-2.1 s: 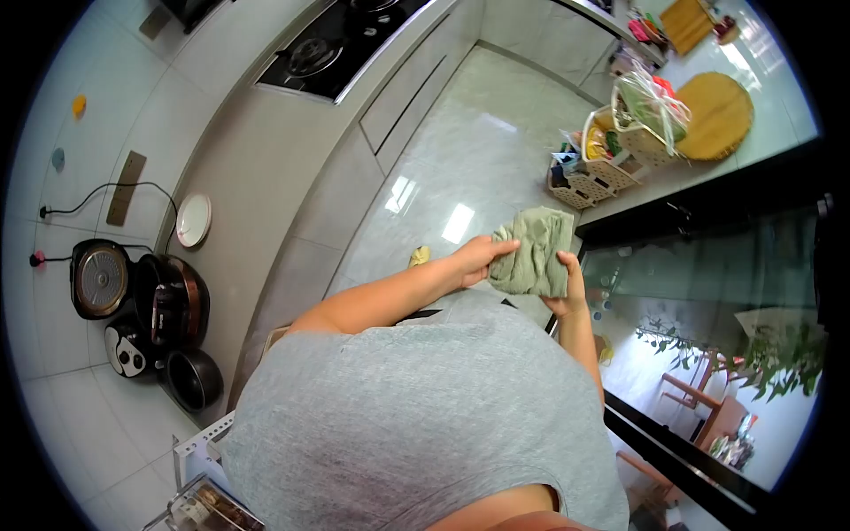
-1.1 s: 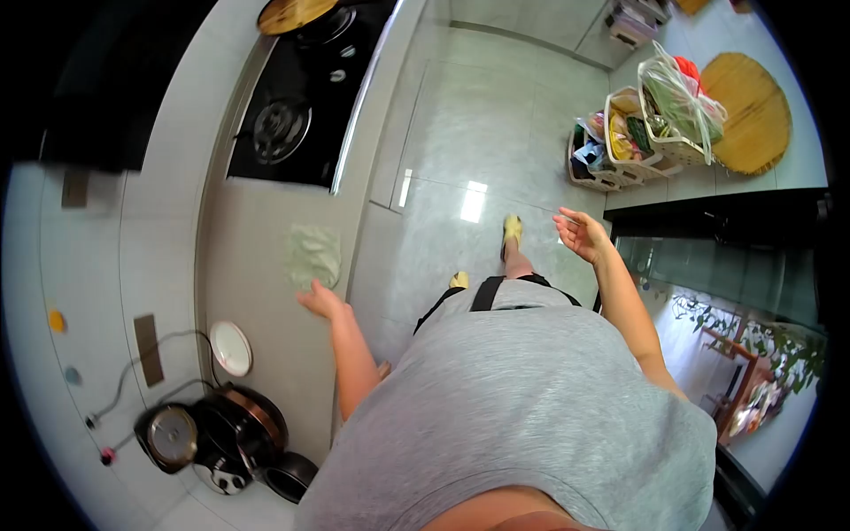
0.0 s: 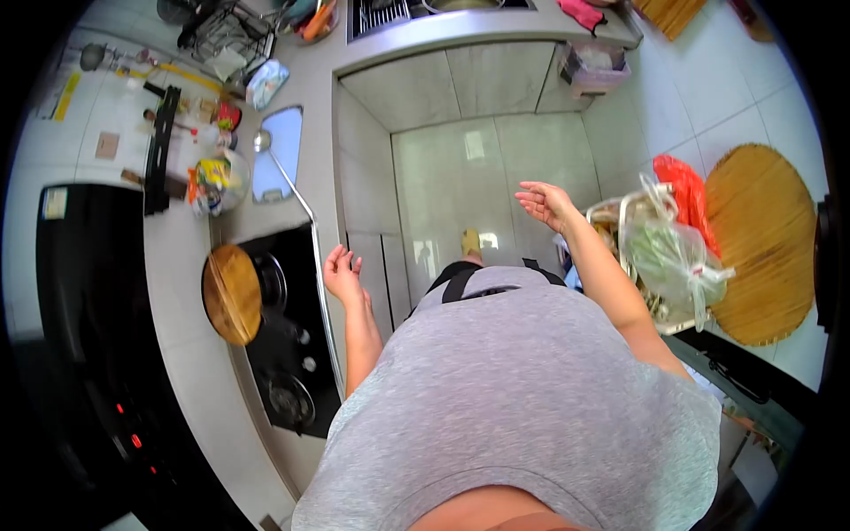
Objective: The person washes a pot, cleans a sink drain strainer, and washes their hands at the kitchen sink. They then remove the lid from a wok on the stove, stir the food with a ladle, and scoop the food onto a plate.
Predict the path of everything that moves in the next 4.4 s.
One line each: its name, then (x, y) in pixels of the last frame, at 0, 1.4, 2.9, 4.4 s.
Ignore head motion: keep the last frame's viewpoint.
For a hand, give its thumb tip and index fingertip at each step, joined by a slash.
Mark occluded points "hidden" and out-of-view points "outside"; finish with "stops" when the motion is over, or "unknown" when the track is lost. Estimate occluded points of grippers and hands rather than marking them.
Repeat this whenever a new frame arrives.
large steel pot with black handles: (462, 4) (462, 4) outside outside
left hand: (344, 257)/(338, 249) outside/(416, 7) outside outside
right hand: (533, 188)/(523, 187) outside/(516, 3) (504, 3)/(497, 5) outside

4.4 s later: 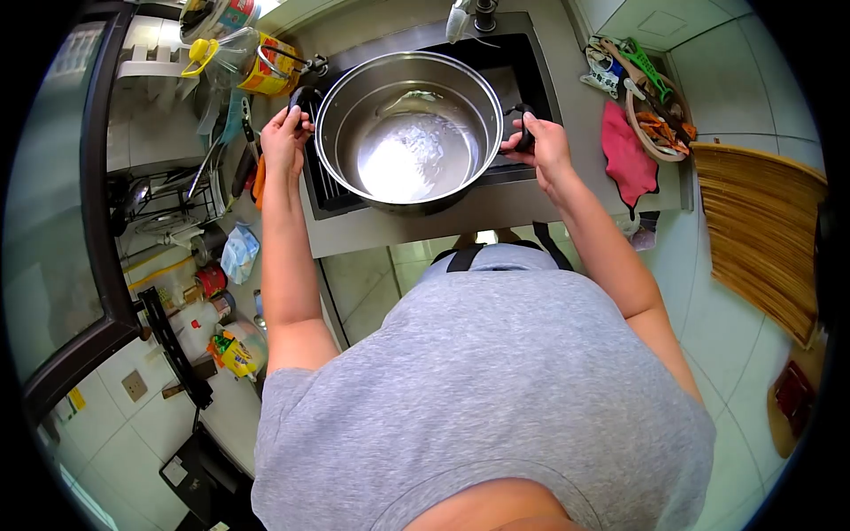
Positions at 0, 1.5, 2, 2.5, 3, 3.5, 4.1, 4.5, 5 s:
large steel pot with black handles: (409, 131) (423, 116) (447, 92) (444, 93) (439, 99) (428, 107) (334, 159) (359, 181) (370, 183)
left hand: (296, 108)/(301, 109) (319, 91)/(315, 94) (361, 131)/(371, 125) (372, 146)/(380, 139) (374, 151)/(375, 147) (367, 158)/(370, 158) (285, 228)/(286, 212) (273, 213)/(282, 214) (258, 185)/(265, 184)
right hand: (526, 115)/(515, 126) (534, 102)/(522, 109) outside outside outside (504, 7)/outside (383, 94)/(401, 96) (393, 78)/(421, 99) (416, 65)/(434, 82)

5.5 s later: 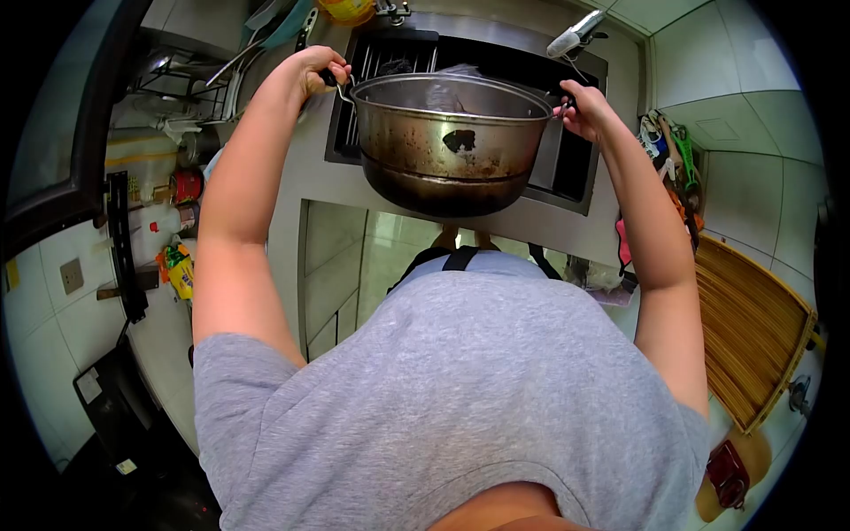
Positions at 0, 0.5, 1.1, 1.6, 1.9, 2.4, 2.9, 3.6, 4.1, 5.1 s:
large steel pot with black handles: (450, 142) (449, 88) (452, 79) (443, 78) (468, 94) (470, 106) (441, 147) (469, 92) (462, 87) (475, 50)
left hand: (341, 61)/(343, 65) (395, 6)/(389, 16) (346, 114)/(339, 95) (343, 109)/(339, 96) (375, 107)/(377, 98) (378, 91)/(385, 92) (367, 50)/(367, 52) (596, 4)/(595, 2) outside (375, 47)/(380, 47)
right hand: (561, 83)/(563, 99) (548, 115)/(542, 122) (549, 113)/(554, 111) (541, 107)/(543, 97) (535, 103)/(554, 100) (519, 7)/(508, 20) (562, 123)/(558, 123) (487, 175)/(489, 174) (496, 173)/(495, 168) (594, 66)/(578, 58)

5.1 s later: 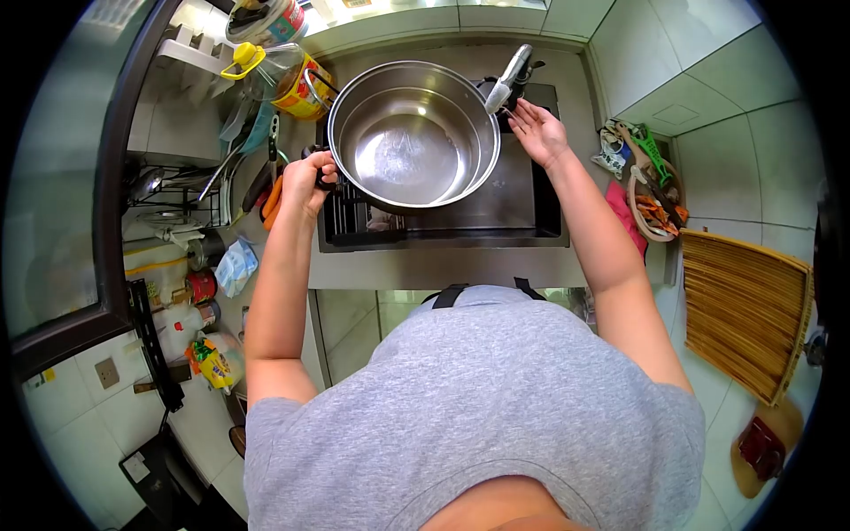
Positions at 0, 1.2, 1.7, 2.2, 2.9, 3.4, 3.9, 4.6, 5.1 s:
large steel pot with black handles: (414, 137) (429, 65) (428, 80) stops
chrome faucet with white cloth filter: (509, 78) (509, 78) (509, 78) (509, 78) (516, 69) (532, 91) stops
left hand: (329, 158)/(333, 156) (365, 98)/(365, 93) (368, 101)/(368, 116) (348, 93)/(354, 100) (506, 102)/(503, 88) (505, 106)/(512, 103) (497, 121)/(515, 123) (512, 150)/(512, 160) (505, 132)/(511, 129)
right hand: (534, 106)/(517, 101) (570, 198)/(563, 191) (556, 200)/(550, 193) (546, 208)/(540, 201) (544, 59)/(552, 50) (537, 57)/(533, 56) (515, 125)/(503, 126) (486, 159)/(491, 154) (512, 151)/(507, 151)

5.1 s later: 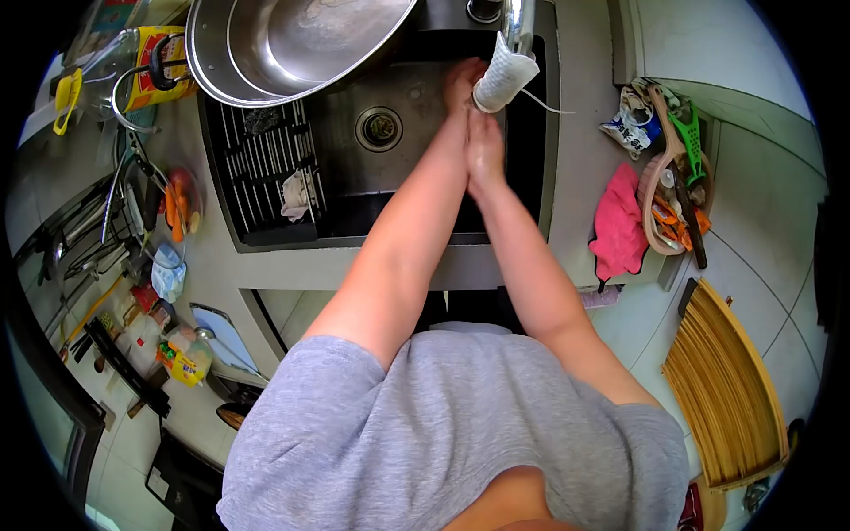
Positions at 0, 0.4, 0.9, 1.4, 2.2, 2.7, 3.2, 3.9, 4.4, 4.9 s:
chrome faucet with white cloth filter: (511, 56) (511, 56) (511, 56) (511, 56) (516, 25) stops
left hand: (466, 66)/(477, 60) (447, 107)/(460, 103) (467, 105)/(477, 114) (418, 178)/(411, 139) (368, 199)/(351, 172) (189, 387)/(209, 333) (343, 205)/(340, 186) (284, 225)/(272, 215) (293, 222)/(278, 213) (299, 220)/(284, 212)
right hand: (472, 111)/(465, 102) (450, 95)/(438, 101) (456, 139)/(457, 125) (459, 190)/(452, 171) (552, 33)/(541, 1) (463, 374)/(400, 324) (415, 233)/(400, 223) (427, 188)/(426, 177) (383, 155)/(384, 148) (383, 148)/(390, 148)

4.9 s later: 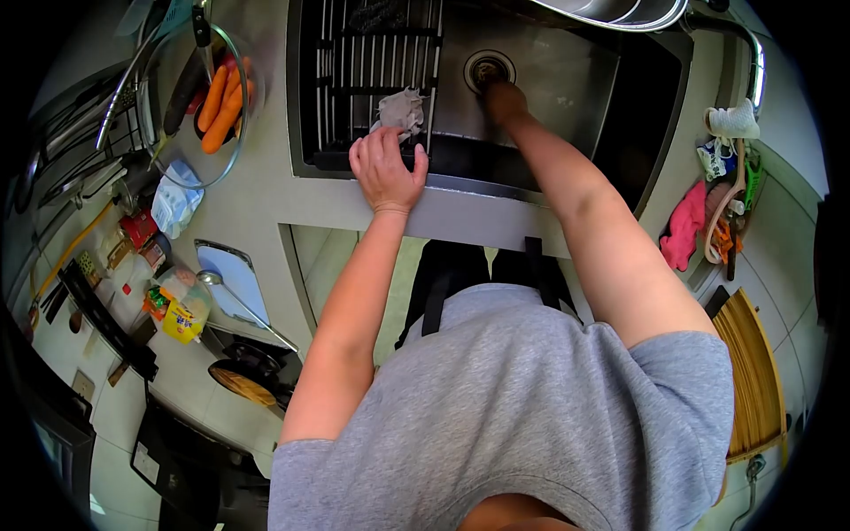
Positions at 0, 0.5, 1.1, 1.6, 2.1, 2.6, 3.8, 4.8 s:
metal sink drain strainer: (490, 72) (489, 73) (574, 132) (616, 181) (670, 320) (646, 289) (642, 291) (638, 263)
left hand: (420, 146)/(399, 132) (418, 147)/(402, 135) (423, 152)/(410, 141) (583, 143)/(603, 158) (680, 300)/(679, 304) (657, 300)/(649, 285) (655, 288)/(639, 285) (476, 185)/(471, 164)
right hand: (489, 94)/(491, 96) (491, 88)/(491, 83) (569, 159)/(569, 153) (625, 243)/(628, 237) (658, 337)/(660, 336) (639, 298)/(639, 294) (631, 297)/(636, 295) (629, 279)/(634, 277)

